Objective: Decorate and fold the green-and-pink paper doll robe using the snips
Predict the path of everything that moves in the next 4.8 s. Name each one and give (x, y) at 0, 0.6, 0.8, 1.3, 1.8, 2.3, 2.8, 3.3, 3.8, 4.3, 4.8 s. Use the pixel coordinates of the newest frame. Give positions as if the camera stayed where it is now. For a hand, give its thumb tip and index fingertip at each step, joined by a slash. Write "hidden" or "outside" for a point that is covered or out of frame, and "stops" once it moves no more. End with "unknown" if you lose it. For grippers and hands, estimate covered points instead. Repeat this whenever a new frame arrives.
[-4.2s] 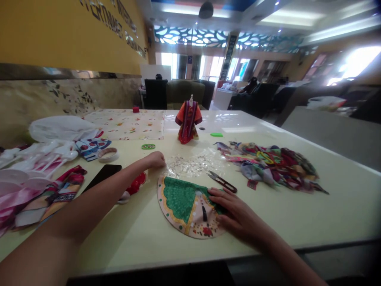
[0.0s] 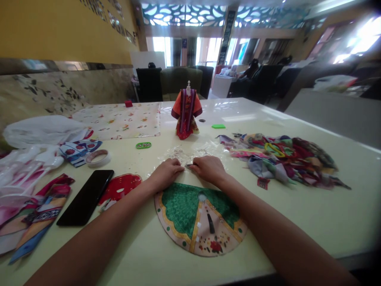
black thread snips: (190, 165) (190, 166) (190, 166) (192, 165) (197, 154) (193, 156) (191, 157) stops
left hand: (183, 171)/(186, 172) (183, 171)/(185, 173) (183, 171)/(185, 173) (183, 171)/(186, 173) (180, 171)/(185, 172) (181, 169)/(183, 170) (181, 167)/(182, 168) (180, 163)/(182, 164) (181, 158)/(179, 163) (180, 154)/(178, 156) (178, 153)/(177, 155)
right hand: (191, 166)/(196, 167) (191, 167)/(195, 167) (190, 166)/(195, 167) (191, 165)/(194, 169) (197, 154)/(200, 158) (193, 156)/(197, 158) (192, 158)/(197, 159) (190, 160)/(196, 161) (188, 162)/(194, 163) (187, 159)/(191, 160) (186, 159)/(189, 162)

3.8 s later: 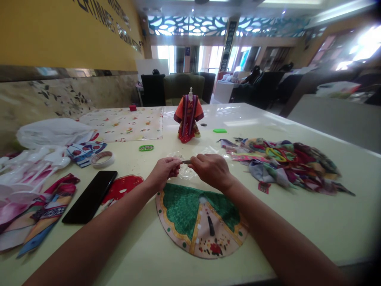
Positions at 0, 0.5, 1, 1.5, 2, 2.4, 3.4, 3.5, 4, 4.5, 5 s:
left hand: (183, 161)/(180, 165) (181, 156)/(180, 159) (179, 155)/(179, 157) (180, 155)/(179, 157) (180, 156)/(179, 160) stops

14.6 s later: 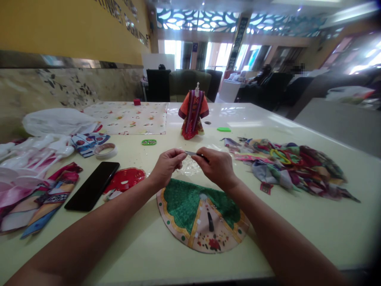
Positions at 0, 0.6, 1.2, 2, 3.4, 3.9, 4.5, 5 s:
black thread snips: (193, 153) (193, 152) (192, 152) (192, 153) (197, 149) (197, 150) (198, 152) (214, 191)
left hand: (188, 154)/(185, 156) (188, 154)/(186, 156) (186, 152)/(182, 153) (186, 152)/(184, 154) (191, 158)/(190, 155) (193, 159)/(189, 154) (192, 162)/(190, 157) (198, 186)/(198, 182)
right hand: (193, 156)/(198, 159) (194, 154)/(197, 160) (194, 153)/(197, 161) (194, 156)/(200, 159) (194, 157)/(195, 161) (192, 158)/(194, 160) (195, 160)/(197, 163) (217, 201)/(218, 205)

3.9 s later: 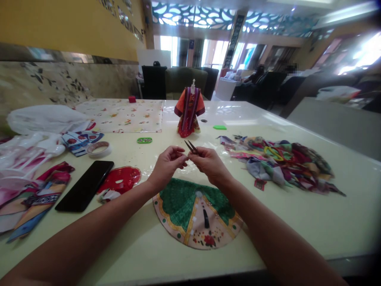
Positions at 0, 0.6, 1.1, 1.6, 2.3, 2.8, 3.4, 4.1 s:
black thread snips: (192, 148) (193, 150) (209, 189) (208, 195) (210, 193) (211, 193) (204, 196) (203, 196)
left hand: (189, 156)/(184, 152) (188, 160)/(185, 155) (194, 184)/(194, 180) (196, 195)/(196, 191) (199, 196)/(193, 191) stops
right hand: (188, 156)/(190, 158) (191, 158)/(193, 161) (213, 198)/(213, 202) (213, 205)/(212, 208) (210, 203)/(213, 206) (213, 203)/(216, 207) (205, 204)/(210, 209) (206, 205)/(211, 210)

